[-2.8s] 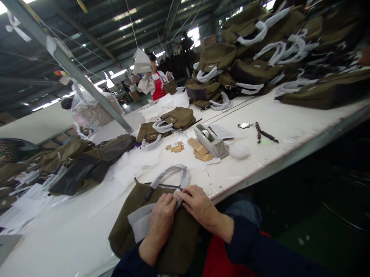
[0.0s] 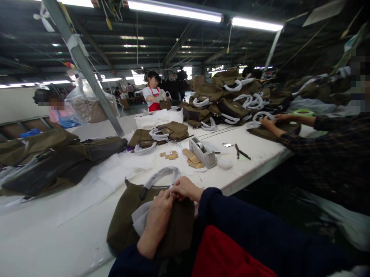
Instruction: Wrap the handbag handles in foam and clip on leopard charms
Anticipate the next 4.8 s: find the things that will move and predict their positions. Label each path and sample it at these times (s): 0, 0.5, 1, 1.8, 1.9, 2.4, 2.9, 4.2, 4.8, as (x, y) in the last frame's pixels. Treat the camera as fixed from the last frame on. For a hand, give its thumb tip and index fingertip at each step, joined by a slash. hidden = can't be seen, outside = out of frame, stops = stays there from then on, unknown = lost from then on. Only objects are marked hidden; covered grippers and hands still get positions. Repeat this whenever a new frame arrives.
white foam wrap strip: (148, 211) (147, 211) (148, 211) (143, 210) (142, 210) (144, 211) (144, 210) (155, 213) (154, 209)
left hand: (171, 201)/(175, 200) (170, 201)/(174, 201) (171, 201)/(173, 202) (171, 195)/(172, 201) (170, 195)/(171, 201) (167, 200)/(168, 193) (169, 201)/(170, 201) (149, 214)/(151, 207) (154, 212)/(153, 207)
right hand: (172, 191)/(174, 193) (173, 196)/(174, 194) (169, 196)/(177, 196) (173, 193)/(172, 191) (172, 193)/(174, 192) (175, 198)/(174, 194) (174, 190)/(172, 193) (161, 210)/(159, 199) (161, 208)/(158, 198)

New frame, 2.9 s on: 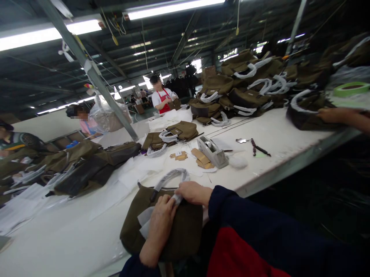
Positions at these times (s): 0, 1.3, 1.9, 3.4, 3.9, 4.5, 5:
olive green handbag: (163, 220) (162, 225) (162, 225) (160, 227) (161, 226) (162, 228) (164, 227)
white foam wrap strip: (153, 213) (162, 216) (162, 213) (159, 220) (158, 223) (160, 224) (167, 221)
left hand: (175, 205)/(177, 205) (157, 217)/(158, 211) (161, 216)/(161, 210) (152, 219)/(153, 221) (147, 238)/(153, 239) (153, 231)/(149, 238) (160, 237)/(153, 233)
right hand: (181, 194)/(179, 196) (168, 213)/(166, 203) (168, 211)/(164, 202) (164, 212)/(165, 207) (167, 211)/(165, 209) (173, 220)/(172, 219) (197, 226)/(198, 224)

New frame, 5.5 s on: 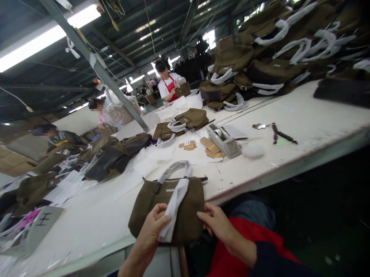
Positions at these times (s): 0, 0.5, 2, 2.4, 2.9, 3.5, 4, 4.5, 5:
olive green handbag: (168, 210) (173, 200) (171, 201) (171, 201) (170, 202) (171, 201) (173, 199) stops
white foam wrap strip: (174, 206) (181, 191) (181, 194) (181, 194) (180, 195) (180, 195) (180, 192) stops
left hand: (175, 214)/(169, 209) (183, 196)/(179, 191) (183, 199)/(180, 194) (183, 200)/(180, 194) (182, 199)/(180, 194) (175, 195)/(181, 193) (181, 205)/(177, 195) (178, 211)/(181, 205) (178, 218)/(183, 210)
right hand: (198, 210)/(202, 215) (198, 179)/(197, 174) (182, 183)/(180, 180) (183, 187)/(183, 188) (189, 200)/(180, 197) (193, 204)/(182, 197) (189, 207)/(181, 199) (189, 208)/(182, 201) (189, 209)/(183, 203)

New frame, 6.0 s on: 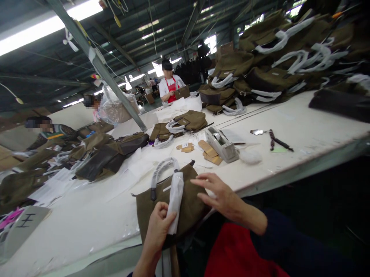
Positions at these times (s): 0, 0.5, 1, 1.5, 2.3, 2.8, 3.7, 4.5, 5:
olive green handbag: (170, 205) (168, 206) (165, 210) (165, 208) (161, 214) (162, 213) (165, 209) (177, 212) (175, 210)
white foam wrap strip: (175, 200) (174, 202) (171, 204) (171, 204) (168, 204) (166, 204) (167, 202) (164, 202) (173, 211)
left hand: (177, 211)/(168, 212) (177, 210)/(168, 207) (174, 211)/(168, 206) (175, 212)/(168, 204) (167, 214)/(164, 206) (164, 213)/(163, 206) (160, 211)/(160, 202) (145, 227)/(142, 220) (138, 225)/(133, 222)
right hand: (201, 193)/(193, 182) (229, 142)/(230, 145) (224, 143)/(228, 145) (228, 155)/(234, 160) (169, 210)/(176, 210) (174, 208)/(173, 206) (176, 212)/(165, 202) (191, 179)/(189, 162) (208, 173)/(215, 144)

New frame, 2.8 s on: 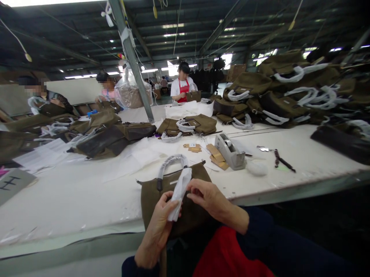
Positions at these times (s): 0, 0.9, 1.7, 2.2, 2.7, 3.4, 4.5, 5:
olive green handbag: (175, 200) (178, 198) (184, 204) (195, 198) (188, 187) (199, 192) (202, 195) (205, 193)
white foam wrap strip: (180, 192) (182, 191) (173, 191) (195, 198) (234, 197) (238, 200) hidden (256, 223)
left hand: (179, 200)/(175, 195) (177, 197)/(172, 190) (153, 211)/(147, 205) (157, 205)/(148, 202) (141, 193)/(141, 186) (207, 175)/(200, 183) (183, 158)/(180, 163) (191, 164)/(188, 171)
right hand: (189, 198)/(187, 195) (188, 202)/(179, 190) (204, 175)/(203, 160) (234, 170)/(242, 146) (237, 169)/(236, 150) (262, 164)/(255, 150) (234, 237)/(230, 232) unknown

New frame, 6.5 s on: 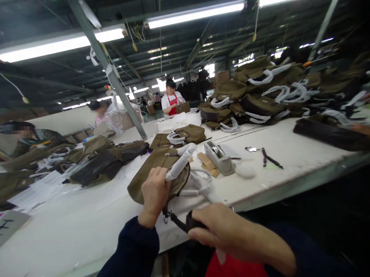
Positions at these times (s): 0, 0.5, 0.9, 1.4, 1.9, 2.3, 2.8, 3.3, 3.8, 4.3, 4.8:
olive green handbag: (159, 174) (163, 189) stops
coiled black shoulder strap: (194, 223) (189, 254) (199, 251) (201, 266) (199, 269) (197, 265) (198, 271) outside outside outside outside
left hand: (168, 176)/(168, 177) (172, 246)/(166, 239) (193, 255)/(192, 246) (190, 254)/(192, 245) (192, 258)/(194, 262) (190, 257)/(194, 260) (192, 262)/(194, 268) (194, 265)/(196, 264) (192, 265)/(193, 268) (192, 271)/(192, 268) (188, 269)/(187, 268)
right hand: (190, 234)/(201, 235) (191, 264)/(198, 260) outside/(190, 268) (199, 251)/(200, 252) (196, 249)/(197, 250) outside/(206, 276) (206, 276)/outside outside outside outside outside

